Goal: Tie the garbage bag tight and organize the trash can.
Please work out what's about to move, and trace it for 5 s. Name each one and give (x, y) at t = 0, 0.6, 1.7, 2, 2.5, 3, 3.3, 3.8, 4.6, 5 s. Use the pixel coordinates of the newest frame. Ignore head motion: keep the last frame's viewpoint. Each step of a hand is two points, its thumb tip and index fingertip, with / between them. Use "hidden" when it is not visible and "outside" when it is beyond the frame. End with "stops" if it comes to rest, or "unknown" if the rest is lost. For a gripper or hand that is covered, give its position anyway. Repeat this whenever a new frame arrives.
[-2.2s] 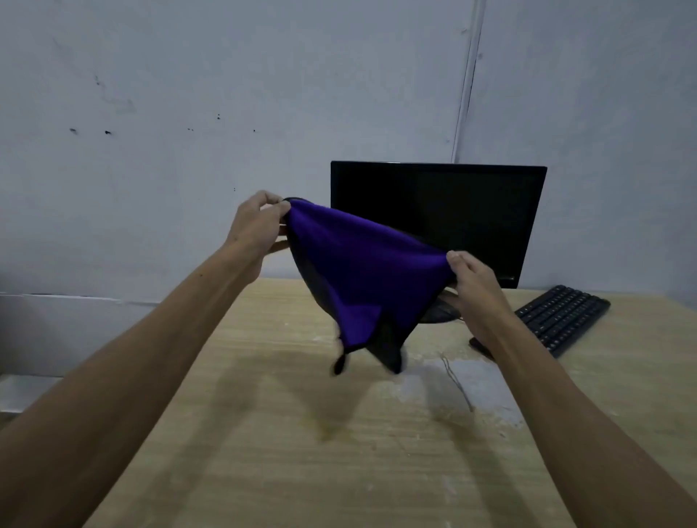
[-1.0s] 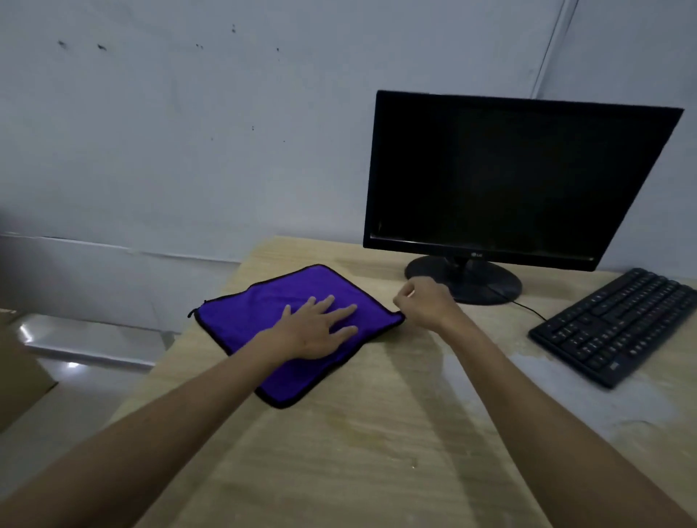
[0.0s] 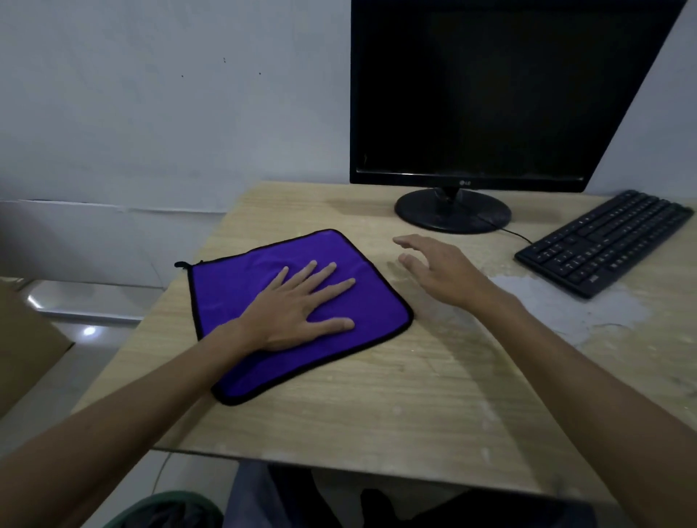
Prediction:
purple and grey cleaning cloth: (292, 308) (274, 347) (290, 355) (310, 320) (314, 332) (320, 383) (328, 327) (348, 367) (361, 357) (345, 271)
left hand: (345, 321)/(350, 275) (351, 324)/(337, 284) (393, 331)/(397, 298) (403, 297)/(404, 267) (402, 321)/(410, 288) (431, 367)/(424, 321) (416, 300)/(416, 272) (459, 351)/(454, 309) (443, 344)/(445, 308) (410, 254)/(407, 233)
right hand: (403, 257)/(397, 241) (485, 289)/(479, 268) (487, 344)/(497, 301) (485, 349)/(501, 303) (491, 348)/(500, 309) (493, 354)/(490, 315) (504, 372)/(500, 328) (542, 346)/(532, 312) (541, 358)/(533, 321) (527, 350)/(523, 312)

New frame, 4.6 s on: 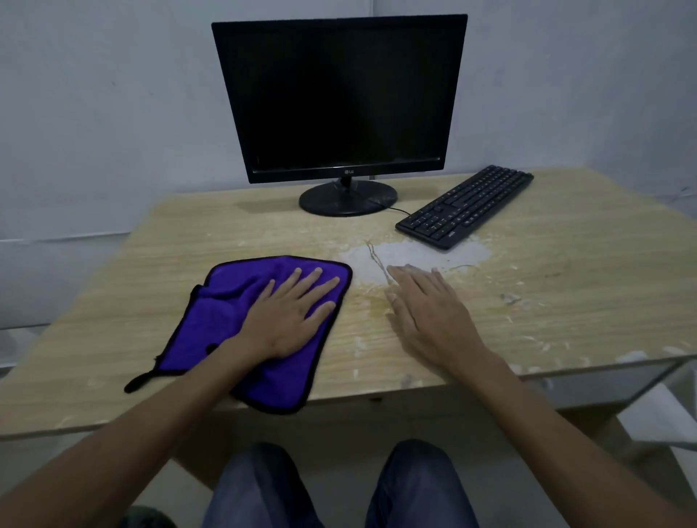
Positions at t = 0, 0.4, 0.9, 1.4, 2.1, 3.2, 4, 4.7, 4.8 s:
purple and grey cleaning cloth: (261, 324) (253, 261) (284, 291) (273, 281) (281, 322) (332, 317) (365, 281) (387, 307) (384, 286)
left hand: (328, 301)/(332, 273) (308, 238)/(307, 221) (348, 303)/(360, 274) (333, 256)/(333, 238) (235, 240)/(253, 240) (257, 250)/(265, 248) (271, 239)/(270, 248) (314, 230)/(309, 233) (311, 225)/(309, 231)
right hand: (396, 295)/(393, 269) (388, 291)/(388, 265) (386, 293)/(392, 264) (389, 287)/(393, 264) (274, 276)/(300, 249) (285, 317)/(285, 281) (326, 275)/(334, 245) (320, 299)/(330, 263) (325, 275)/(331, 247)

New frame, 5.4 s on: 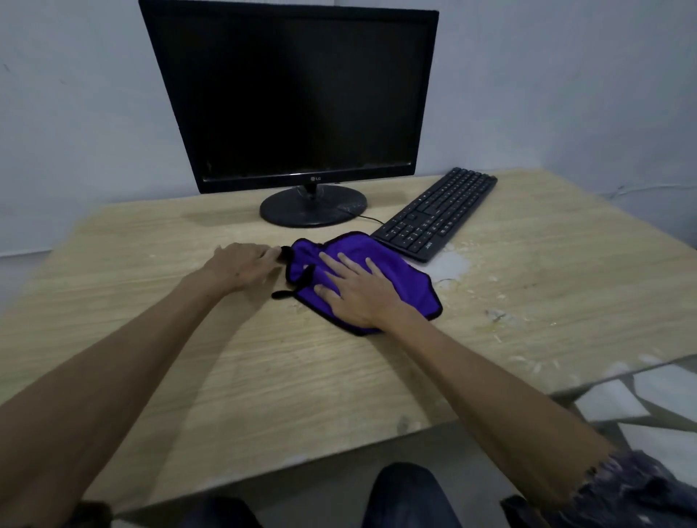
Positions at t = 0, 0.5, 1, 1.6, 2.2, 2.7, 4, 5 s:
purple and grey cleaning cloth: (362, 281) (403, 364) (373, 276) (410, 358) (403, 371) (426, 362) (511, 292) (497, 308)
left hand: (272, 239)/(274, 267) (319, 256)/(320, 263) (305, 251)/(315, 248) (354, 263)/(360, 259) (387, 266)/(393, 264) (404, 270)/(409, 266) (429, 236)/(424, 256) (392, 265)/(389, 273)
right hand: (319, 285)/(319, 266) (355, 377)/(338, 332) (323, 266)/(329, 242) (377, 390)/(359, 346) (364, 391)/(348, 344) (361, 375)/(355, 331) (468, 276)/(466, 253) (438, 295)/(440, 267)

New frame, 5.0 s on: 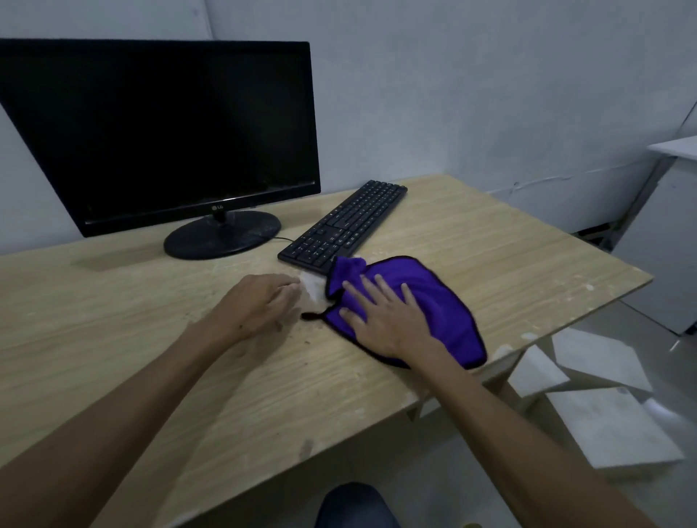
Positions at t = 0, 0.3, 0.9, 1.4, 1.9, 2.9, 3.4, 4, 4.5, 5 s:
purple and grey cleaning cloth: (401, 310) (383, 345) (413, 338) (482, 296) (447, 322) (493, 301) (535, 271) (424, 292) (416, 276) (415, 243)
left hand: (294, 285)/(296, 293) (305, 290)/(305, 301) (349, 279)/(352, 289) (380, 275)/(380, 278) (378, 267)/(364, 287) (382, 273)/(379, 270) (388, 258)/(384, 257) (355, 247)/(355, 240) (338, 255)/(342, 234) (356, 240)/(358, 221)
right hand: (344, 308)/(347, 279) (342, 363)/(325, 328) (362, 354)/(351, 312) (443, 286)/(444, 265) (409, 319)/(398, 292) (457, 293)/(446, 268) (490, 252)/(498, 238) (380, 290)/(373, 264) (376, 276)/(372, 251) (384, 239)/(372, 225)

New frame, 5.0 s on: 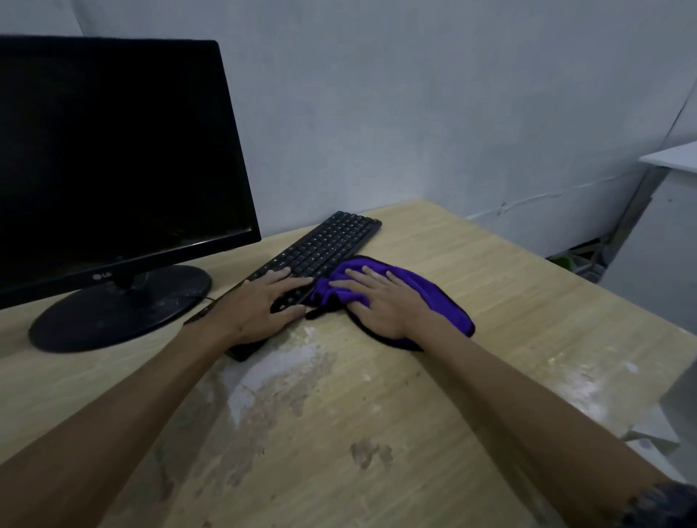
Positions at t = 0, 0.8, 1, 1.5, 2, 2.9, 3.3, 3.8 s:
purple and grey cleaning cloth: (390, 303) (412, 322) (414, 299) (457, 251) (410, 287) (561, 364) (408, 422) (420, 305)
left hand: (308, 308)/(312, 277) (311, 306)/(321, 271) (319, 305)/(336, 279) (326, 305)/(336, 287) (328, 304)/(337, 285) (341, 323)/(336, 319) (305, 326)/(311, 321) (255, 331)/(272, 306)
right hand: (348, 299)/(332, 279) (379, 333)/(352, 307) (378, 301)/(358, 279) (423, 241)/(432, 227) (366, 289)/(361, 264) (511, 355)/(504, 316) (347, 442)/(328, 380) (373, 291)/(383, 266)

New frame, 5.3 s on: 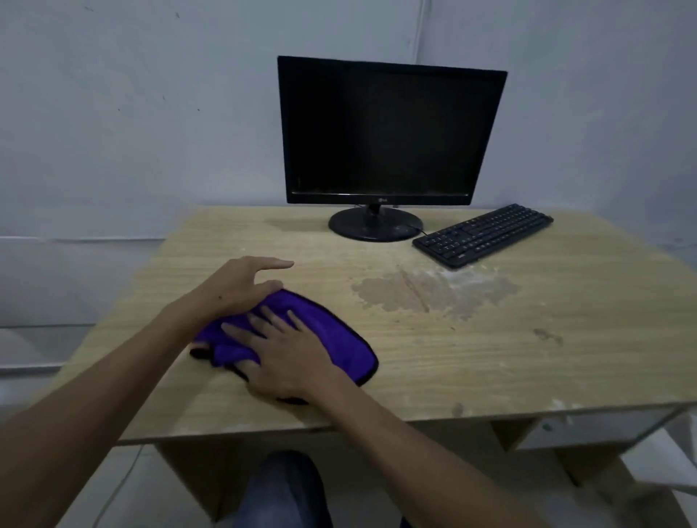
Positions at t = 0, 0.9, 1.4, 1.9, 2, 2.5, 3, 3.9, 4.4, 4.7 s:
purple and grey cleaning cloth: (292, 343) (424, 347) (354, 362) (358, 344) (347, 324) (346, 252) (347, 173) (342, 312) (335, 307) (336, 309)
left hand: (281, 282)/(294, 261) (343, 321)/(362, 294) (301, 370)/(325, 335) (366, 348)/(356, 331) (353, 299)/(349, 302) (292, 160)/(301, 185) (248, 122)/(260, 126) (256, 293)/(263, 301) (257, 287)/(250, 293) (271, 289)/(265, 290)
right hand: (239, 354)/(230, 320) (369, 341)/(371, 306) (357, 447)/(357, 390) (380, 292)/(376, 299) (386, 256)/(383, 264) (396, 229)/(394, 224) (432, 162)/(422, 162) (414, 286)/(409, 293) (388, 275)/(394, 275) (388, 277)/(392, 276)

